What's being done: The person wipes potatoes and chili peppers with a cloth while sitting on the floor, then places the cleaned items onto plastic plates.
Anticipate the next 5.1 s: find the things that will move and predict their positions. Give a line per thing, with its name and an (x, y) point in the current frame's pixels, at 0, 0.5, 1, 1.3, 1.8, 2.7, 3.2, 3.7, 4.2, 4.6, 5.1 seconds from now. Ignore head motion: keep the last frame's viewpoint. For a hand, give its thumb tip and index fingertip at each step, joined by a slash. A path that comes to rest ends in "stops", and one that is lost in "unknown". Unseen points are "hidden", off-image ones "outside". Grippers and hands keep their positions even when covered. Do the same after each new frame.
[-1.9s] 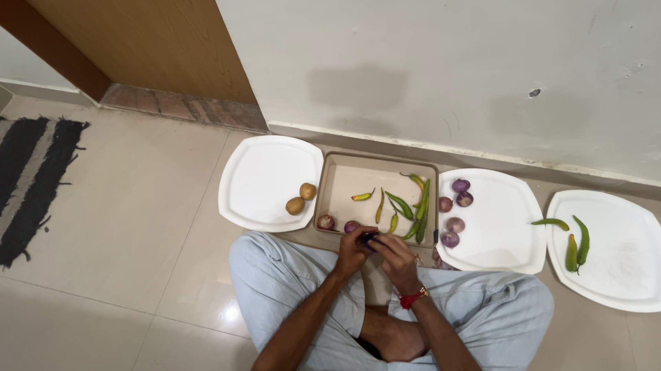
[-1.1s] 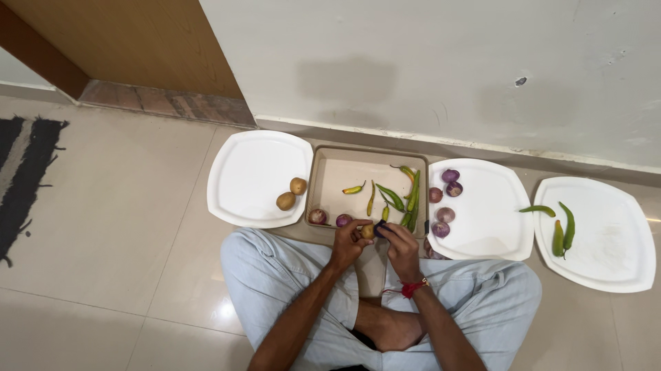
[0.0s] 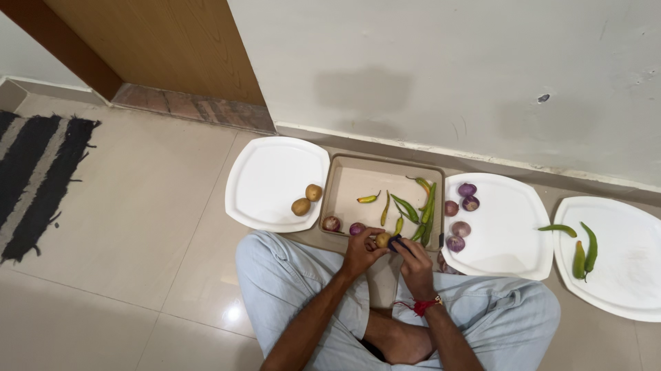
dark blue cloth: (396, 242) (396, 243) (376, 250) (395, 238) (381, 245) (393, 243) (392, 242) (397, 238) (387, 245) (397, 243) (386, 243)
right hand: (408, 257)/(396, 240) (409, 258)/(397, 242) (393, 267)/(376, 252) (405, 257)/(393, 236) (397, 264)/(383, 248) (406, 254)/(393, 240) (406, 252)/(394, 240) (410, 248)/(398, 234) (401, 260)/(388, 248) (408, 251)/(399, 239) (400, 259)/(387, 246)

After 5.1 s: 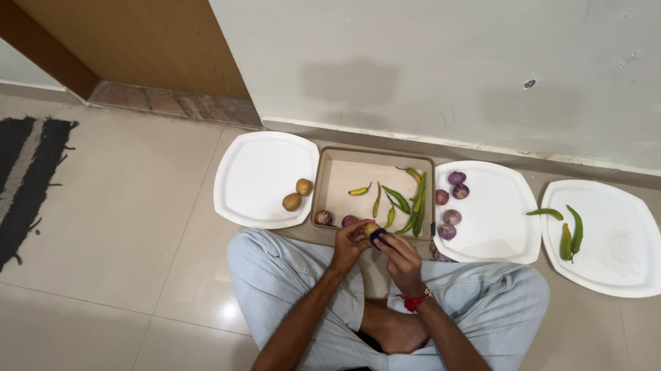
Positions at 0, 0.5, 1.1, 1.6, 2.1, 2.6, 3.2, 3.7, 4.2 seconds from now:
dark blue cloth: (378, 237) (373, 222) (338, 246) (355, 247) (431, 226) (460, 227) (445, 227) (376, 237) (395, 227)
small potato: (371, 229) (365, 228) (281, 182) (289, 187) stops
thick green chili pepper: (399, 199) (399, 199) (399, 199) (399, 199) (399, 199) (408, 200) (400, 195) (382, 227) (382, 240)
left hand: (376, 243)/(374, 223) (371, 237)/(369, 218) (287, 185)/(279, 179) (287, 192)/(285, 185) (285, 184)/(284, 176) (405, 197)/(402, 194) (401, 204)/(400, 201) (367, 230)/(379, 227) (374, 236)/(386, 233)
right hand: (392, 252)/(379, 239) (387, 229)/(375, 218) (355, 245)/(339, 243) (372, 248)/(357, 243) (434, 226)/(435, 214) (467, 224)/(472, 214) (449, 227)/(450, 215) (382, 249)/(376, 239) (399, 242)/(393, 229)

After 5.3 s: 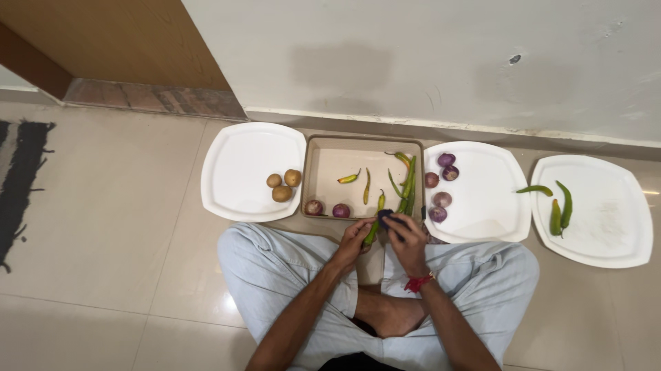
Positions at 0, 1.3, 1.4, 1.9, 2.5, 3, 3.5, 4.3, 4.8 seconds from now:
dark blue cloth: (385, 217) (373, 229) (385, 218) (376, 223) (370, 224) (366, 235) (372, 219) (371, 222) (373, 214)
left hand: (369, 224)/(378, 220) (366, 225)/(377, 220) (368, 226)/(377, 223) (368, 225)/(379, 224) (365, 222)/(374, 222) (364, 223)/(370, 214) (366, 223)/(372, 219) (358, 220)/(362, 216) (365, 219)/(367, 214)
right hand: (390, 230)/(383, 219) (381, 239)/(374, 230) (389, 231)/(382, 219) (382, 233)/(377, 222) (380, 234)/(371, 223) (378, 240)/(368, 231) (379, 228)/(369, 221) (375, 231)/(366, 222) (382, 221)/(375, 211)

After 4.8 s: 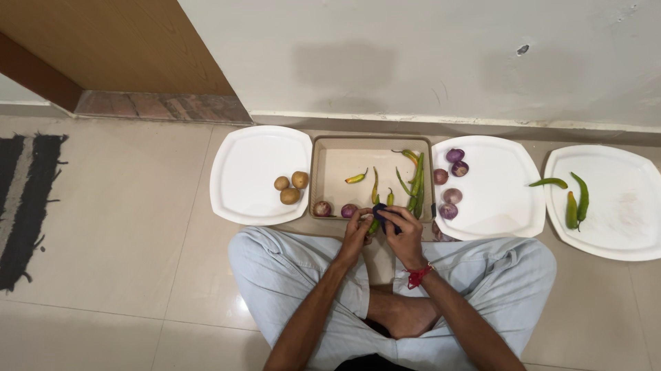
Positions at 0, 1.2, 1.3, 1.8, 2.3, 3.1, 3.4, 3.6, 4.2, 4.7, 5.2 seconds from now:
thick green chili pepper: (374, 225) (377, 219) (377, 220) (383, 213) (381, 212) (377, 221) (381, 226) (395, 218) (391, 208) (379, 209) (383, 224)
left hand: (371, 218)/(374, 213) (366, 219)/(376, 223) (366, 218)/(376, 222) (366, 216)/(375, 221) (365, 216)/(375, 219) (377, 230)/(377, 216) (378, 233)/(381, 222) (372, 228)/(376, 218) (368, 220)/(371, 225) (365, 220)/(374, 216) (371, 228)/(386, 215)
right hand: (389, 220)/(381, 210) (396, 215)/(385, 209) (399, 217)/(387, 209) (393, 233)/(379, 225) (393, 232)/(380, 225) (396, 226)/(385, 218) (401, 229)/(389, 219) (393, 234)/(384, 226) (392, 229)/(384, 216) (384, 233)/(375, 223) (399, 226)/(390, 216)

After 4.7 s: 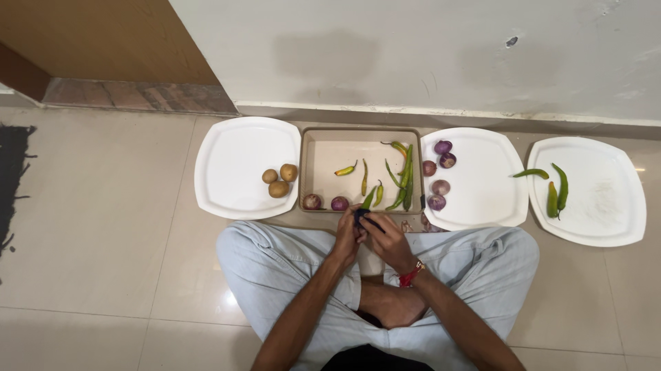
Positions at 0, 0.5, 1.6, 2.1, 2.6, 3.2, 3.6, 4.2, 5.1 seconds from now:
dark blue cloth: (362, 217) (378, 212) (376, 219) (386, 215) (385, 212) (378, 217) (376, 218) (378, 219) (384, 220)
thick green chili pepper: (368, 202) (371, 217) (371, 217) (377, 222) (375, 220) (372, 221) (385, 207) (376, 208) (377, 220)
left hand: (354, 214)/(363, 209) (360, 221)/(374, 209) (371, 229)/(374, 209) (375, 232)/(377, 216) (373, 233)/(375, 214) (375, 227)/(370, 218) (369, 217)/(368, 221) (369, 220)/(376, 216) (367, 220)/(382, 209)
right hand: (373, 226)/(364, 217) (388, 219)/(380, 209) (387, 230)/(378, 220) (396, 228)/(386, 214) (394, 223)/(385, 212) (389, 226)/(379, 215) (385, 227)/(378, 217) (385, 227)/(379, 217) (392, 227)/(385, 219)

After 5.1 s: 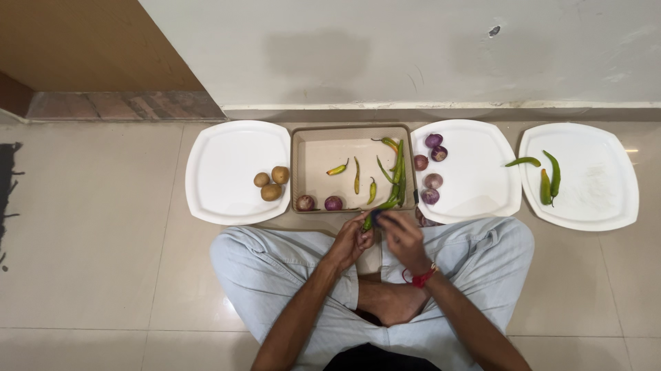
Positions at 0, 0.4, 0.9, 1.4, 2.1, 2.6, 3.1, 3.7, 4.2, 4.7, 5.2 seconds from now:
dark blue cloth: (378, 218) (375, 221) (382, 214) (374, 217) (384, 209) (384, 229) (426, 215) (398, 215) (392, 213) (420, 213) (425, 212)
thick green chili pepper: (371, 218) (382, 211) (372, 220) (384, 209) (373, 218) (393, 213) (421, 176) (533, 166) (549, 179) stops
curved green chili pepper: (526, 160) (526, 160) (526, 160) (526, 160) (526, 160) (526, 160) (526, 160) (543, 164) (539, 169) stops
left hand: (361, 219)/(376, 207) (363, 222)/(376, 210) (374, 231)/(376, 210) (365, 218)/(375, 215) (362, 218)/(376, 214) (373, 221)/(388, 214) (412, 181)/(421, 172) (528, 172)/(523, 170) (528, 178)/(540, 171) (351, 168)/(356, 163) (398, 177)/(392, 160)
right hand: (386, 225)/(379, 218) (387, 229)/(379, 223) (389, 222)/(382, 213) (385, 223)/(375, 216) (392, 222)/(383, 211) (400, 235)/(392, 226) (427, 215)/(424, 202) (400, 219)/(399, 211) (398, 225)/(398, 213) (421, 209)/(423, 199) (426, 206)/(429, 196)

